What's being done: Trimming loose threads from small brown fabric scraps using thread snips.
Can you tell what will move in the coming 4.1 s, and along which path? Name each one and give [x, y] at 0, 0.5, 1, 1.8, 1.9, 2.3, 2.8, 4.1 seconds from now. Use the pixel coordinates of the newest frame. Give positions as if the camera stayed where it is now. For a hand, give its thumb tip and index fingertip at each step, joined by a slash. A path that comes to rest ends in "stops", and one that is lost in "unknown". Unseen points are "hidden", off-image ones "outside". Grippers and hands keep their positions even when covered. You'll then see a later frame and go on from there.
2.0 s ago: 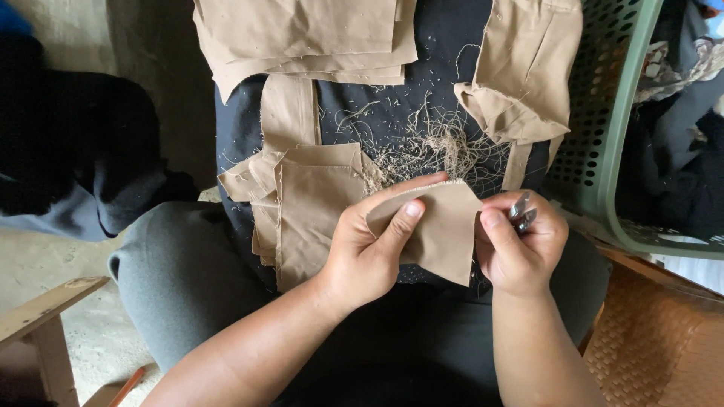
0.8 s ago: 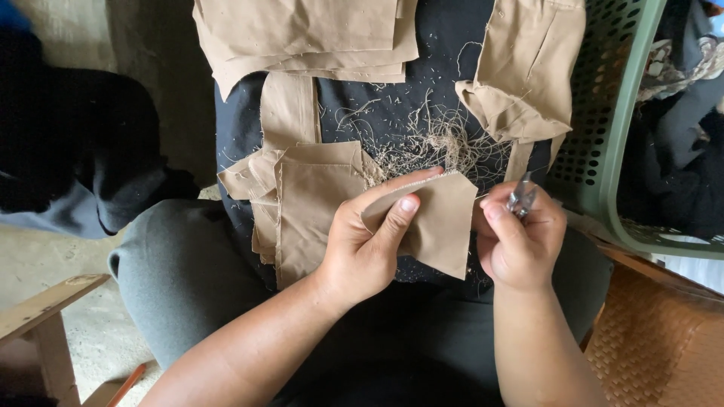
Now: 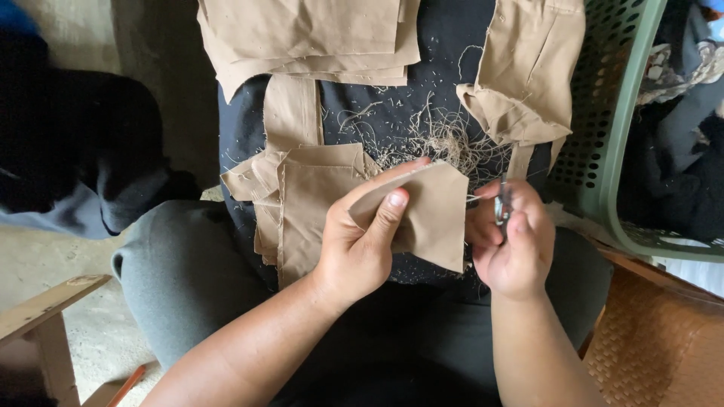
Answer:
small brown fabric scrap: [425, 215] [414, 202] [412, 208] [412, 209] [412, 208] [412, 209] [413, 208] [417, 213]
metal thread snips: [502, 207] [465, 206] [458, 210] stops
left hand: [398, 186]/[420, 161] [377, 184]/[393, 148] [382, 193]/[396, 158] [383, 196]/[398, 161] [384, 197]/[398, 162] [384, 196]/[398, 161] [383, 199]/[397, 164] [391, 203]/[403, 169]
right hand: [516, 210]/[479, 191] [475, 226]/[463, 207] [468, 221]/[453, 213] [469, 217]/[452, 210] [469, 217]/[452, 211] [471, 219]/[456, 216] stops

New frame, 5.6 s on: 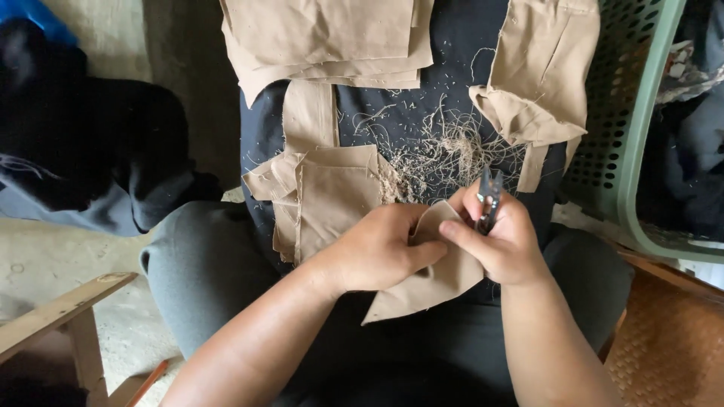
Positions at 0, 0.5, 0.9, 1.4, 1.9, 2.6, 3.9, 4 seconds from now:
small brown fabric scrap: [436, 271] [466, 192] [465, 192] [477, 193] [475, 192] [483, 207] [448, 210] [448, 213]
metal thread snips: [489, 201] [601, 164] [598, 176] [626, 192] [620, 207] [620, 209] [561, 176] [574, 179]
left hand: [442, 248]/[440, 245] [406, 195]/[418, 180] [424, 195]/[413, 143] [438, 225]/[443, 211] [469, 259]/[454, 236] [470, 287]/[486, 227] [450, 251]/[457, 199] [453, 252]/[461, 195]
right hand: [445, 224]/[474, 221] [538, 173]/[569, 167] [549, 178]/[577, 173] [561, 187]/[589, 194] [526, 204]/[580, 205] [525, 219]/[573, 206] [496, 187]/[532, 187] [506, 197]/[545, 182]

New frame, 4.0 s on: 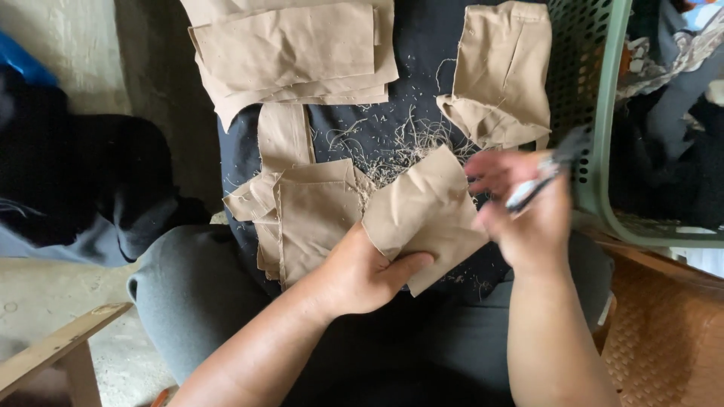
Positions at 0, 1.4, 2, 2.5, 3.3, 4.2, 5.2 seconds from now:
small brown fabric scrap: [424, 217] [422, 217] [408, 187] [448, 225] [409, 198] [389, 187] [366, 173]
metal thread snips: [545, 175] [521, 182] [537, 178] [538, 176] [519, 183] [484, 198] [448, 205]
left hand: [432, 255]/[436, 199] [451, 250]/[455, 199] [406, 205]/[416, 193] [442, 279]/[455, 214] [427, 204]/[424, 210] [417, 197]/[400, 215] [388, 183]/[373, 201]
right hand: [483, 198]/[518, 180] [448, 214]/[493, 203] [464, 217]/[511, 198] [474, 198]/[517, 192] [448, 208]/[495, 196] [424, 217]/[464, 212] [462, 200]/[434, 212]

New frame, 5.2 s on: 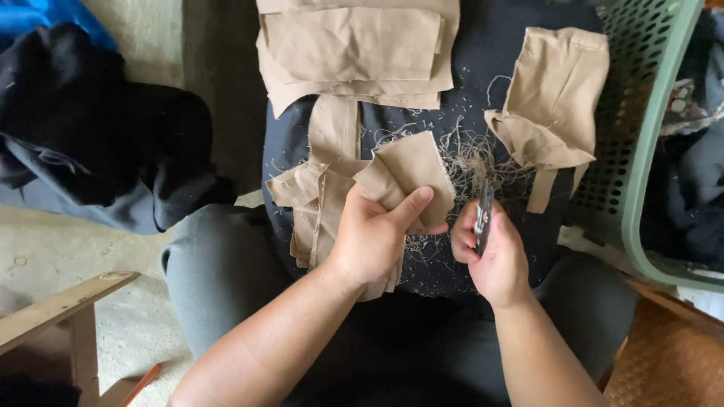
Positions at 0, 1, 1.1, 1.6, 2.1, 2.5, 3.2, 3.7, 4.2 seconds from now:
metal thread snips: [483, 217] [458, 229] [460, 229] [460, 225] [462, 223] [461, 221] [460, 218] stops
left hand: [430, 188]/[412, 203] [436, 190]/[422, 183] [439, 196]/[418, 181] [453, 195]/[429, 186] [453, 195]/[425, 189] [448, 192]/[418, 186] [444, 194]/[413, 190] stops
right hand: [500, 214]/[467, 222] [467, 232]/[434, 241] [468, 234]/[437, 244] [469, 233]/[442, 255] [472, 232]/[449, 260] [471, 232]/[449, 256] stops

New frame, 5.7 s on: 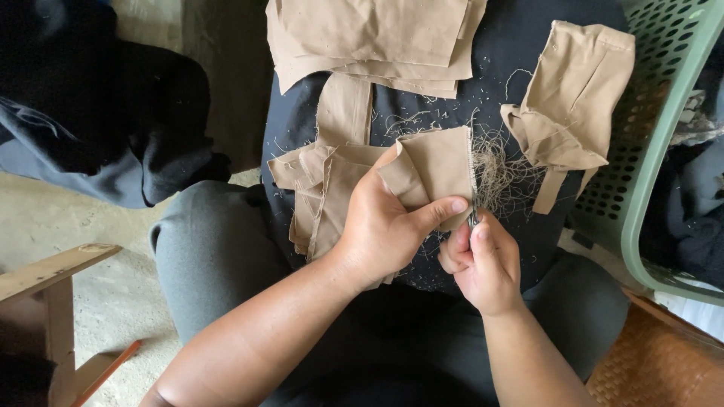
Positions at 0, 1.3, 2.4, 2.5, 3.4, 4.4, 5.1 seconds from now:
small brown fabric scrap: [432, 172] [429, 168] [438, 182] [439, 183] [439, 184] [445, 191] [444, 190]
left hand: [464, 201]/[413, 208] [460, 198]/[406, 214] [454, 190]/[416, 219] [457, 192]/[409, 223] [456, 190]/[417, 220] [463, 199]/[432, 225] [461, 199]/[431, 226]

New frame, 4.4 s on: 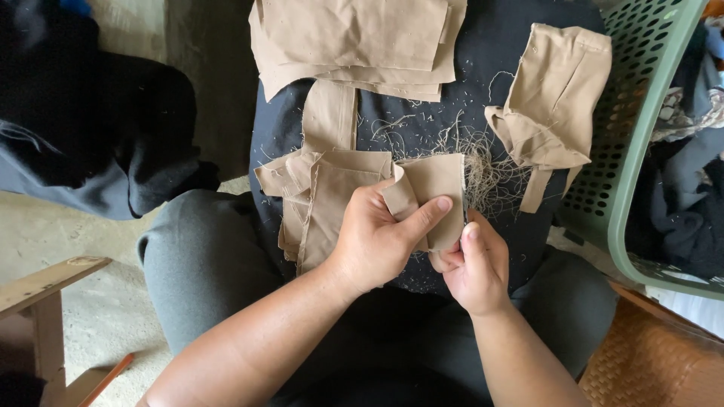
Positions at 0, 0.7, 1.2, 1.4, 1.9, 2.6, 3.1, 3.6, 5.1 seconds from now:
small brown fabric scrap: [430, 194] [429, 193] [429, 193] [427, 192] [438, 201] [436, 200] [443, 210] stops
left hand: [448, 202]/[418, 228] [446, 202]/[417, 229] [446, 203]/[419, 230] [444, 200]/[418, 230] [453, 211]/[426, 238] [452, 209]/[428, 238] [456, 218]/[433, 242] [455, 218]/[432, 242] [454, 222]/[438, 241]
right hand: [473, 224]/[452, 254] [471, 223]/[454, 251] [471, 221]/[457, 251] [474, 223]/[456, 252] [475, 225]/[450, 246] [477, 224]/[454, 243] [483, 213]/[449, 218] [482, 221]/[449, 208] [485, 216]/[456, 191]

